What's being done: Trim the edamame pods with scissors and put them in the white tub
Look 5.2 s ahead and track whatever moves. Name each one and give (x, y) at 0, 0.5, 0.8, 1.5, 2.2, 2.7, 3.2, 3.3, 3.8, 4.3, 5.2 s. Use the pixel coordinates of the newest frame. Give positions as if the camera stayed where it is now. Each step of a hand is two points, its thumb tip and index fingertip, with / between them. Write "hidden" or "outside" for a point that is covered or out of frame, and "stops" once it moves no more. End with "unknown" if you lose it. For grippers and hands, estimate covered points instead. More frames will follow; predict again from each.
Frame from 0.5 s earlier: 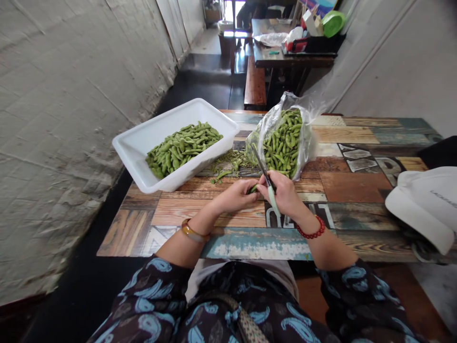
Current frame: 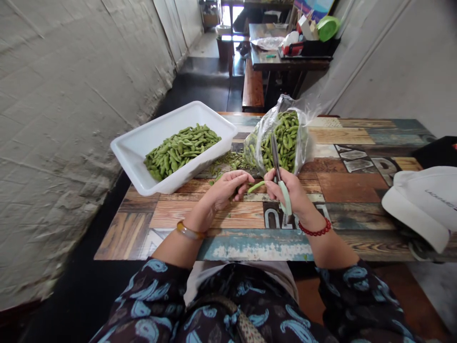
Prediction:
scissors with pale green handles: (280, 181) (273, 185) (268, 193) (266, 196) (268, 189) stops
green edamame pod: (257, 186) (239, 177) (237, 177) (237, 177) (243, 177) (240, 171) (241, 172) (241, 173) (239, 172) stops
left hand: (251, 176)/(253, 183) (253, 177)/(245, 180) (252, 178)/(242, 181) (252, 180)/(242, 184) (245, 171)/(238, 173) (244, 169)/(235, 171) (244, 169)/(237, 173) (245, 169)/(237, 173) (244, 168)/(236, 172) (243, 168)/(235, 171) (239, 166)/(233, 170)
right hand: (264, 183)/(269, 184) (258, 189)/(258, 182) (254, 200)/(254, 191) (255, 203)/(254, 195) (254, 194)/(255, 192) (252, 198)/(252, 193) (252, 198)/(252, 194) (252, 198)/(252, 195) (251, 198)/(251, 196) (251, 195)/(252, 196) (253, 189)/(253, 193)

